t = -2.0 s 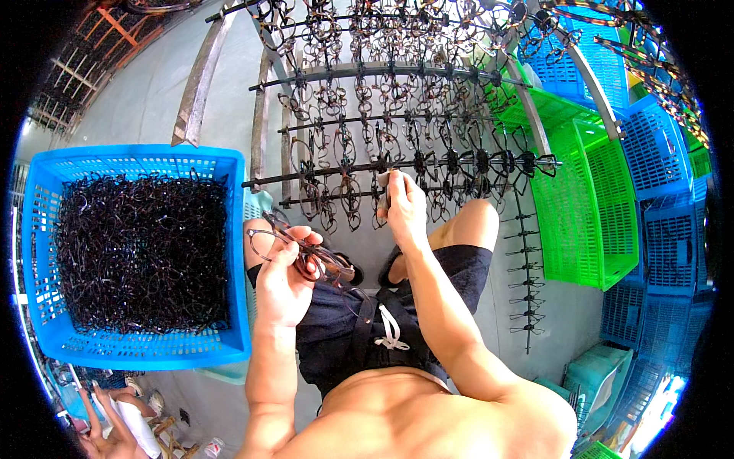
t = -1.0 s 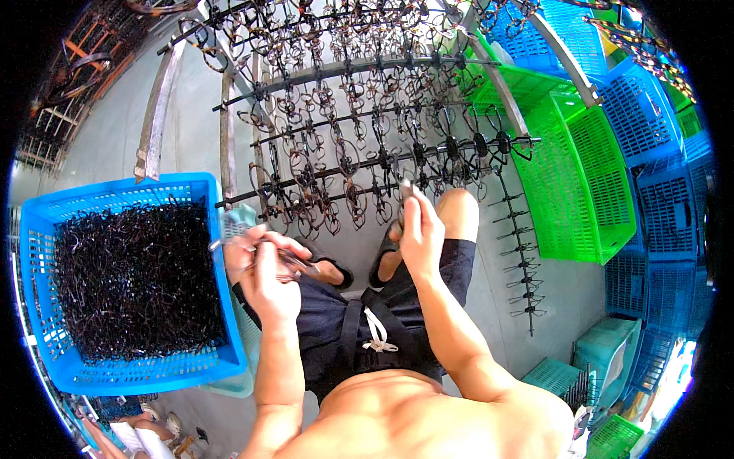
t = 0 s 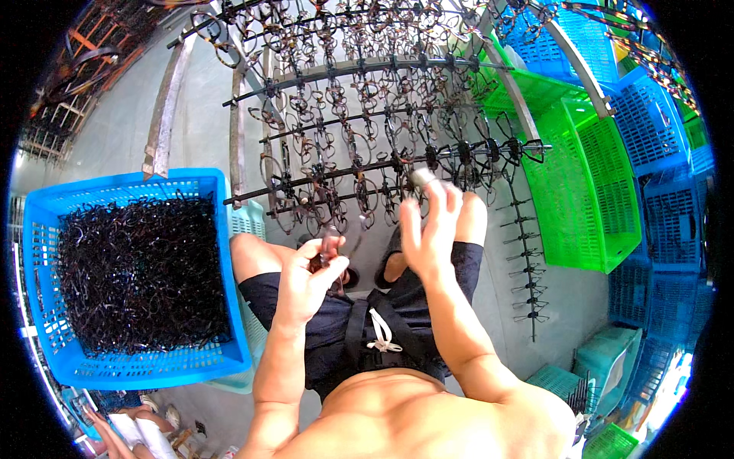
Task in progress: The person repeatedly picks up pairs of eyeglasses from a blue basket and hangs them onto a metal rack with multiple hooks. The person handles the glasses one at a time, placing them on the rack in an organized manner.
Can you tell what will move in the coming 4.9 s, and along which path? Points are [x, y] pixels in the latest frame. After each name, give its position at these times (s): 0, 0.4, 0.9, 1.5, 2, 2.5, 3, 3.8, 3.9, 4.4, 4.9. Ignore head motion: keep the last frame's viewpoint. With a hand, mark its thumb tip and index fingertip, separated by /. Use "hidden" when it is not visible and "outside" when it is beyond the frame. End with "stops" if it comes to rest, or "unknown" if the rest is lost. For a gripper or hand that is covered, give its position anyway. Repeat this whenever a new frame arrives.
bunch of dark eyeglass frames: [330, 252] [370, 253] [401, 247] [380, 252] [376, 253] [370, 251] [382, 267] [397, 250] [398, 241] [416, 215] [473, 190]
tortoiseshell eyeglass frame: hidden [407, 240] [440, 206] [442, 167] [434, 174] [436, 172] hidden hidden hidden hidden hidden
tortoiseshell eyeglass frame: hidden hidden hidden hidden hidden hidden [409, 259] [481, 167] [479, 166] [477, 163] hidden
left hand: [343, 259]/[339, 243] [383, 251]/[373, 243] [418, 241]/[415, 235] [380, 250]/[380, 235] [371, 241]/[371, 241] [369, 247]/[368, 241] [398, 276]/[396, 251] [399, 265]/[397, 245] [396, 256]/[398, 236] [408, 222]/[413, 212] [467, 230]/[459, 204]
right hand: [406, 200]/[423, 172] [402, 243]/[435, 199] [448, 221]/[432, 216] [452, 167]/[449, 163] [445, 162]/[435, 168] [444, 141]/[440, 149] [402, 268]/[404, 242] [483, 174]/[486, 164] [486, 164]/[488, 158] [482, 153]/[489, 150] [487, 203]/[483, 186]

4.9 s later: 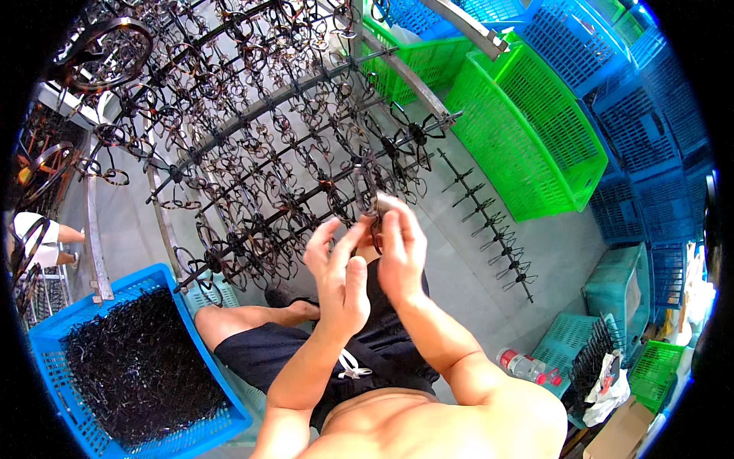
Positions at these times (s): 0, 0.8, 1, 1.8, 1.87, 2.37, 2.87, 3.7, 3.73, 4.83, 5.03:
black metal rod with hooks: [325, 185] [325, 185] [325, 185] [325, 185] [325, 185] [325, 185] [322, 187] [335, 181] [335, 180] [307, 194] [280, 213]
bunch of dark eyeglass frames: [369, 207] [419, 138] [413, 142] hidden hidden hidden hidden hidden hidden hidden hidden
dark eyeglass frame: hidden hidden hidden [258, 319] [267, 330] [447, 143] [431, 135] hidden hidden hidden hidden
dark round eyeglass frame: hidden hidden [199, 363] [214, 343] [213, 336] [228, 329] [203, 321] [213, 306] [213, 306] [199, 311] [201, 327]
left hand: [363, 257]/[352, 230] [200, 352]/[197, 354] [200, 362]/[199, 361] [233, 348]/[227, 334] [244, 346]/[240, 333] [201, 337]/[198, 322] [187, 286]/[191, 291] [192, 272]/[204, 277] [192, 271]/[204, 277] [180, 293]/[192, 292] [169, 325]/[175, 316]
right hand: [388, 215]/[380, 198] [429, 134]/[428, 134] [420, 131]/[418, 135] [261, 258]/[244, 268] [268, 294]/[260, 306] [455, 142]/[450, 130] [445, 131]/[437, 128] [438, 125]/[440, 132] [438, 125]/[441, 132] [449, 136]/[448, 131] [455, 168]/[455, 161]

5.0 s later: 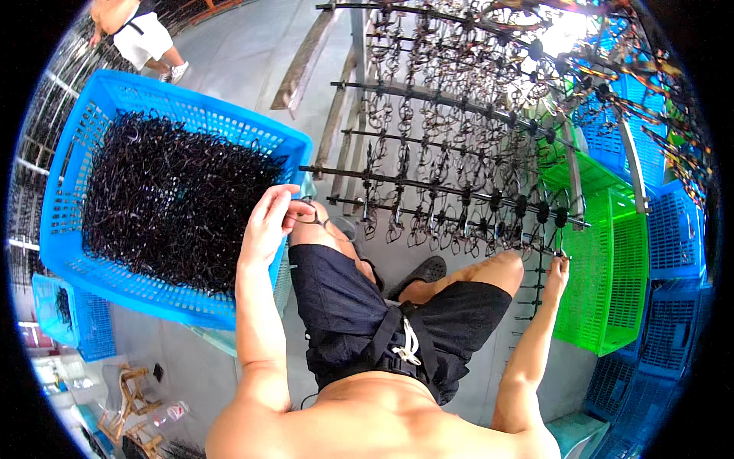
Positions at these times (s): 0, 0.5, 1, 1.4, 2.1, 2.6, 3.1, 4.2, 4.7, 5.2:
dark round eyeglass frame: [321, 220] [372, 266] [366, 204] [361, 205] [359, 236] [413, 204] [404, 204] [451, 221] [438, 208] [433, 205]
bunch of round dark eyeglass frames: hidden hidden hidden hidden hidden [223, 192] [222, 225] [326, 252] [311, 220] [304, 233]
left hand: [289, 192]/[301, 190] [345, 242]/[353, 236] [267, 230]/[271, 210] [245, 257]/[250, 234] [270, 217]/[272, 210] [232, 200]/[220, 193] [236, 211]/[238, 210] [328, 258]/[337, 269] [326, 221]/[334, 219] [296, 232]/[308, 238]
right hand: [557, 256]/[559, 251] [454, 263]/[452, 252] [371, 183]/[368, 178] [372, 174]/[361, 188] [357, 233]/[353, 231] [422, 191]/[414, 188] [416, 179]/[403, 190] [458, 212]/[452, 203] [448, 195]/[440, 191] [449, 185]/[434, 194]

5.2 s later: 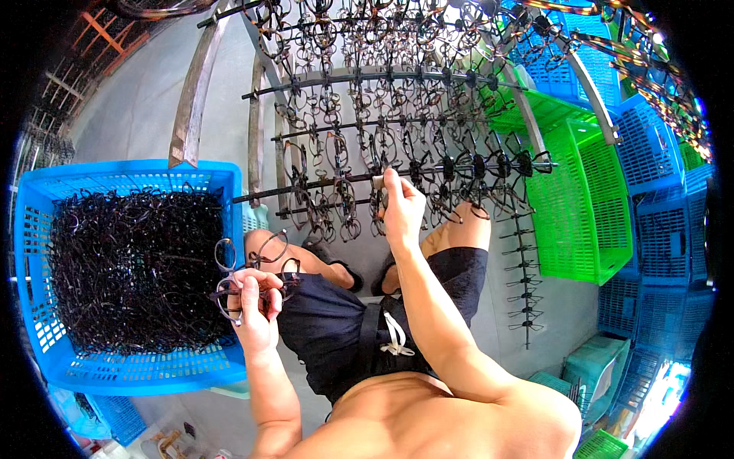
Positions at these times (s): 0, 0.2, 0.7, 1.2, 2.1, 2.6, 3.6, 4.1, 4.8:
bunch of round dark eyeglass frames: [252, 275] [245, 279] [236, 285] [237, 288] [308, 302] [288, 282] [247, 307] [239, 286] [342, 286]
dark round eyeglass frame: hidden hidden hidden hidden hidden [335, 290] [431, 184] [422, 202] hidden
left hand: [245, 278]/[258, 279] [237, 282]/[250, 282] [229, 288]/[240, 286] [233, 289]/[243, 289] [317, 323]/[325, 329] [307, 284]/[294, 268] [210, 316]/[225, 283] [188, 295]/[202, 267] [293, 323]/[306, 306]
right hand: [390, 172]/[377, 186] [395, 182]/[397, 179] [344, 172]/[352, 169] [342, 189]/[355, 185] [362, 268]/[347, 260] [343, 307]/[338, 277] [437, 160]/[436, 166] [327, 278]/[333, 222] [480, 182]/[478, 179]

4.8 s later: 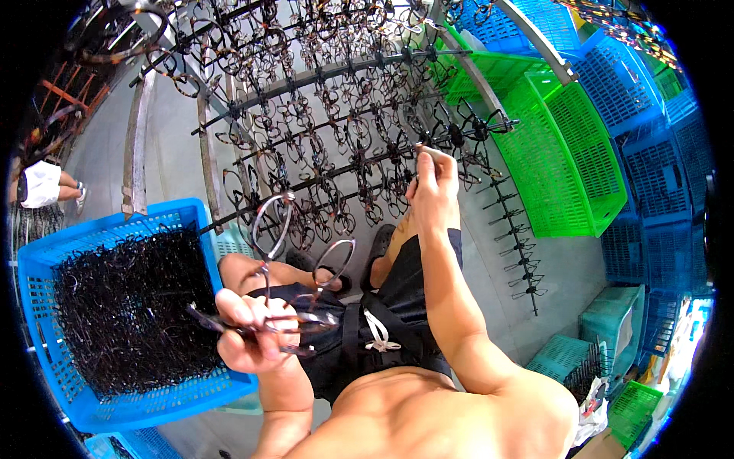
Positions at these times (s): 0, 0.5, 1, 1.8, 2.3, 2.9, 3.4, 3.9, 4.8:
bunch of round dark eyeglass frames: [273, 296] [270, 279] [281, 276] [311, 270] [322, 263] [368, 258] [386, 267] [408, 243] [207, 229]
dark round eyeglass frame: [417, 166] [407, 151] [427, 166] hidden hidden hidden hidden hidden hidden
dark round eyeglass frame: hidden hidden [346, 271] [441, 144] [438, 165] hidden hidden hidden hidden
dark round eyeglass frame: hidden hidden hidden hidden hidden [418, 239] [467, 129] [476, 138] hidden
left hand: [232, 334]/[245, 318] [221, 287]/[230, 273] [280, 283]/[291, 269] [323, 275]/[315, 251] [318, 255]/[336, 243] [374, 247]/[370, 227] [394, 263]/[381, 250] [412, 231]/[391, 225] [203, 221]/[197, 217]
right hand: [424, 160]/[423, 157] [410, 141]/[413, 141] [364, 276]/[355, 270] [445, 130]/[447, 132] [382, 226]/[374, 199] [439, 218]/[428, 215] [476, 126]/[475, 126] [476, 155]/[485, 142] [500, 119]/[499, 119]

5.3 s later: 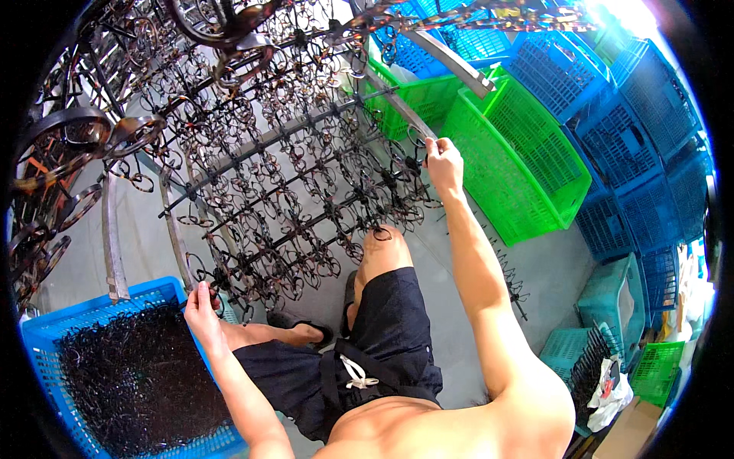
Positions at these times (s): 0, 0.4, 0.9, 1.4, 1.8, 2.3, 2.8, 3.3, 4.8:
black metal rod with hooks: [329, 210] [317, 217] [312, 220] [298, 232] [295, 235] [283, 239] stops
bunch of round dark eyeglass frames: [206, 293] [203, 296] [173, 328] [172, 305] [170, 303] [170, 327] [216, 362] [231, 347] [235, 296]
dark round eyeglass frame: [422, 147] [416, 153] [424, 144] [440, 159] [442, 158] [432, 186] [390, 193] hidden hidden
left hand: [200, 283]/[208, 285] [197, 287]/[198, 286] [173, 329]/[172, 321] [192, 303]/[187, 296] [191, 306]/[188, 297] [170, 332]/[173, 327] [220, 368]/[221, 365] [212, 347]/[201, 314] [199, 345]/[195, 346]
right hand: [429, 141]/[431, 150] [424, 135]/[423, 146] [420, 123]/[427, 138] [429, 128]/[437, 149] [435, 132]/[439, 148] [443, 188]/[443, 191] [398, 220]/[402, 212] [240, 344]/[250, 359] [230, 284]/[235, 277]

